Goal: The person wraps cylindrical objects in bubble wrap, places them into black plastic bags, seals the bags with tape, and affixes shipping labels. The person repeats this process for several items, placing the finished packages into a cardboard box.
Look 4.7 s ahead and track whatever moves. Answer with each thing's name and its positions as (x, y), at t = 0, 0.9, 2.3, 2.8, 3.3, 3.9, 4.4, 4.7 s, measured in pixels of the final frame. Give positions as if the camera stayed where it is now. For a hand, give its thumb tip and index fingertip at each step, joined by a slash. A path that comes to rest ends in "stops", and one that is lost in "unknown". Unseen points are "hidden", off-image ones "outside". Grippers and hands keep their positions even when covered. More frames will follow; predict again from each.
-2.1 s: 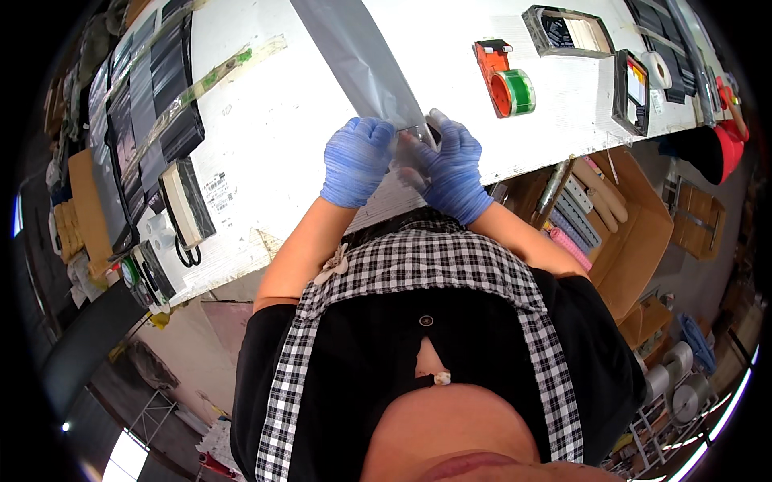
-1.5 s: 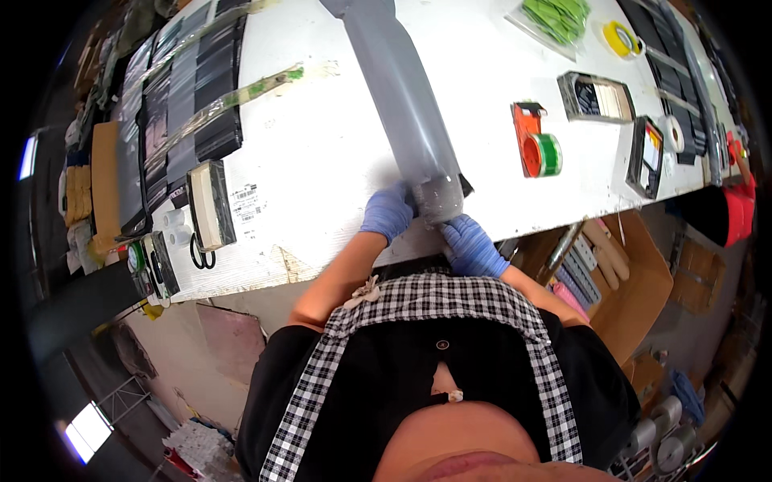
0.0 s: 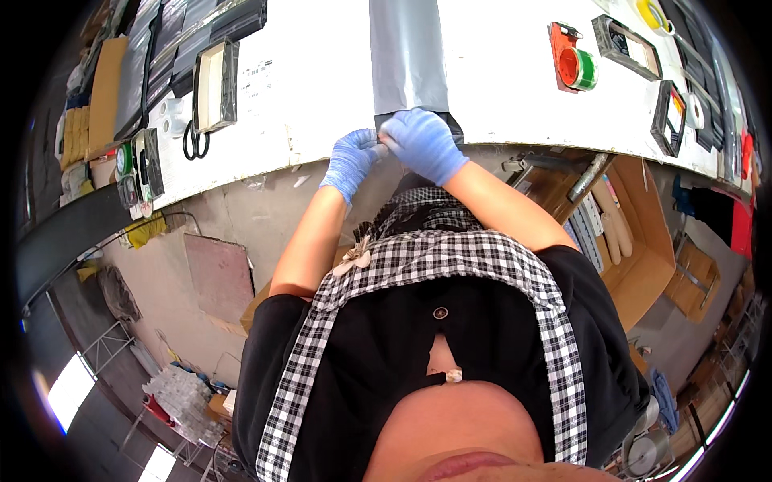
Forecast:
gray plastic mailer bag: (408, 60) (405, 62) (424, 45) (422, 34) (422, 55) (428, 53) (408, 47) (385, 41)
left hand: (384, 149)/(385, 140) (396, 149)/(395, 145) (401, 90)/(408, 84) (407, 146)/(410, 138) (382, 97)/(384, 105) (400, 96)/(380, 79) (434, 130)/(391, 84) (405, 152)/(375, 110)
right hand: (388, 141)/(391, 135) (397, 135)/(400, 135) (470, 92)/(467, 85) (459, 138)/(460, 123) (463, 79)/(467, 83) (464, 83)/(476, 90) (465, 94)/(475, 80) (463, 159)/(483, 119)

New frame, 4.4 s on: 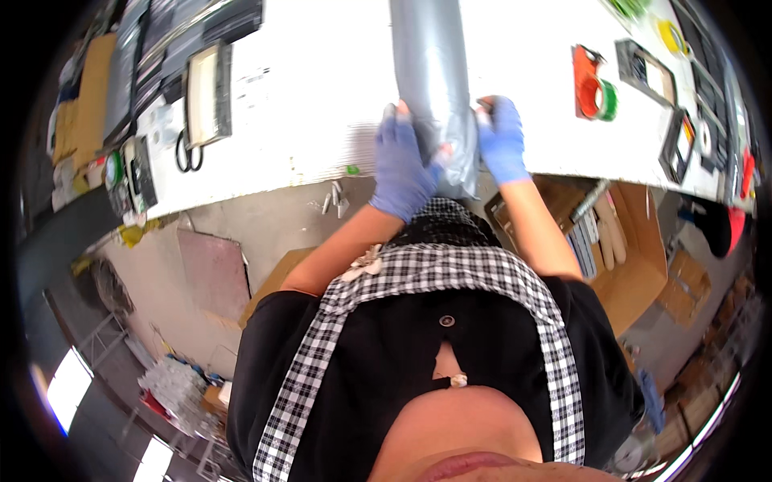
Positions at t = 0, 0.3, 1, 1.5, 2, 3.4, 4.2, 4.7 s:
gray plastic mailer bag: (432, 78) (408, 74) (415, 51) (415, 51) (415, 51) (415, 51) (450, 39) (453, 25)
white shipping label: (252, 87) (252, 87) (262, 94) (400, 99) (468, 115) (520, 83) (448, 24) (443, 27)
left hand: (445, 154)/(403, 104) (413, 176)/(384, 132) (276, 121)/(267, 122) (381, 151)/(369, 143) (413, 164)/(415, 157) (288, 199)/(280, 195) (458, 49)/(441, 5) (458, 137)/(403, 78)
right hand: (479, 114)/(490, 99) (474, 188)/(496, 145) (501, 150)/(508, 123) (428, 164)/(426, 130) (461, 128)/(459, 110) (527, 77)/(518, 71) (483, 55)/(478, 35) (475, 148)/(495, 99)

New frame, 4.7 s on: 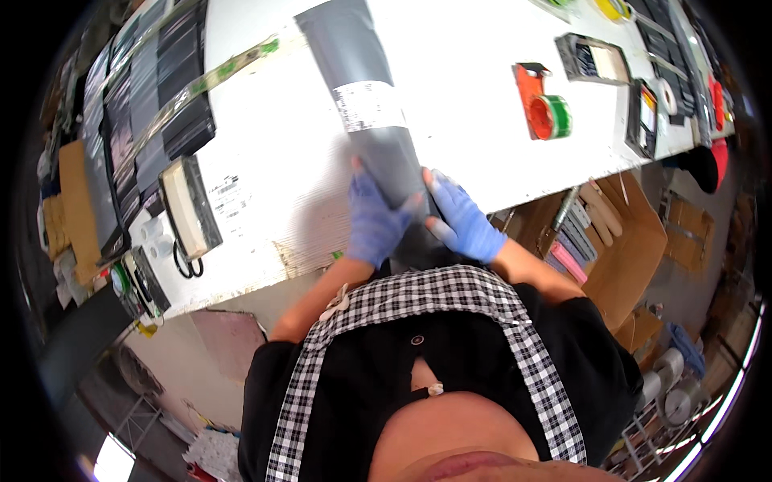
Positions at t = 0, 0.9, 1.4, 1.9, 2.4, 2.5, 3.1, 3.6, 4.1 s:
gray plastic mailer bag: (372, 114) (383, 185) (401, 267) (382, 216) (386, 224) (391, 223) (335, 218) (356, 231) (333, 217)
white shipping label: (368, 106) (371, 133) (391, 175) (383, 146) (383, 148) (371, 150) (366, 144) (362, 139) (324, 132)
orange tape dispenser: (540, 104) (503, 139) (442, 271) (473, 255) (454, 250) (440, 253) (348, 262) (416, 253) (484, 173)
left hand: (416, 199)/(350, 159) (394, 262)/(347, 220) (398, 270)/(406, 266) (333, 240)/(326, 239) (396, 273)/(374, 246) (381, 277)/(384, 246) (349, 275)/(306, 260) (352, 281)/(343, 249) (305, 276)/(330, 232)
right hand: (433, 208)/(439, 156) (513, 148)/(519, 126) (450, 271)/(451, 250) (485, 259)/(483, 237) (460, 258)/(461, 235) (447, 263)/(446, 237) (372, 277)/(351, 246) (441, 268)/(416, 250) (495, 180)/(477, 143)

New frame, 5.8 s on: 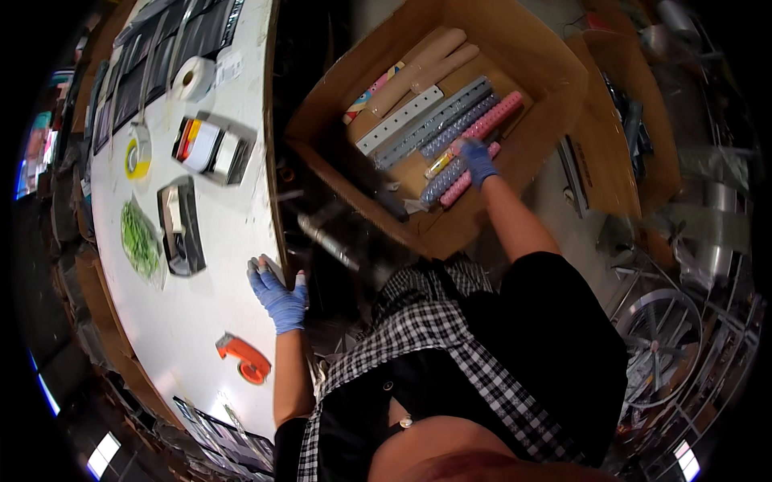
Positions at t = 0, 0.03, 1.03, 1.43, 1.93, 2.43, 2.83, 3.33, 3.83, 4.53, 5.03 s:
beige wrapped roll: (446, 67) (446, 67) (420, 74) (416, 76) (404, 150) (419, 238) (196, 358) (123, 309) (163, 264) (231, 357) (237, 375)
beige wrapped roll: (415, 70) (415, 70) (415, 70) (372, 79) (373, 185) (330, 358) (258, 467) (159, 384) (165, 377) stops
black plastic mailer bag: hidden hidden hidden hidden hidden hidden hidden hidden hidden (243, 444) (227, 474)
left hand: (296, 277)/(258, 262) (294, 268)/(256, 250) (272, 344)/(240, 328) (277, 324)/(242, 313) (287, 265)/(253, 255) (406, 343)/(399, 298) (299, 414)/(272, 379) (189, 363)/(173, 359) (223, 356)/(209, 346) (260, 448)/(252, 446) outside
right hand: (455, 140)/(455, 141) (443, 141)/(443, 139) (404, 85)/(401, 88) (383, 89)/(393, 95) (422, 197)/(418, 197) (426, 303)/(407, 277) outside/(209, 433) (138, 355)/(151, 350) (169, 292)/(178, 282) (255, 372)/(250, 359) (262, 399)/(243, 369)

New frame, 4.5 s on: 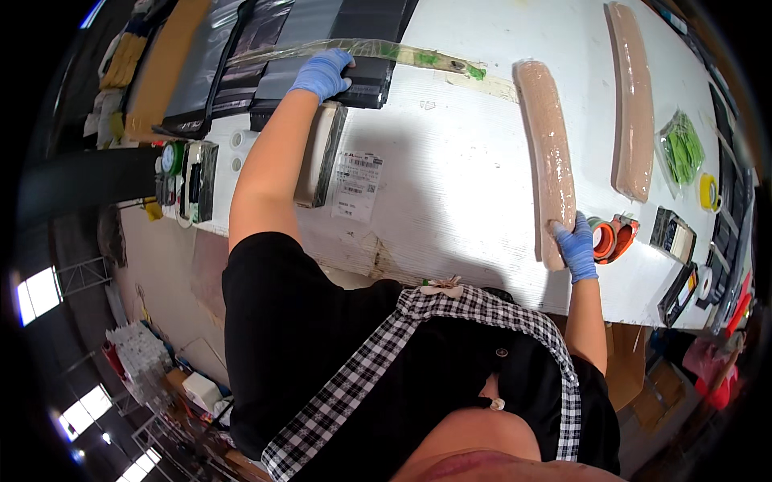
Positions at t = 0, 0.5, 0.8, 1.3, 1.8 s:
beige wrapped roll: (549, 159) (550, 177) (578, 233) (537, 252) (542, 254)
black plastic mailer bag: (362, 48) outside (585, 79) (544, 111) (540, 110)
left hand: (347, 79)/(350, 63) outside (544, 115)/(542, 65) (530, 160)/(530, 156) (537, 153)/(530, 145)
right hand: (552, 222)/(557, 212) (540, 238)/(563, 207) (546, 309)/(578, 275) (526, 328)/(554, 297) (539, 328)/(560, 296)

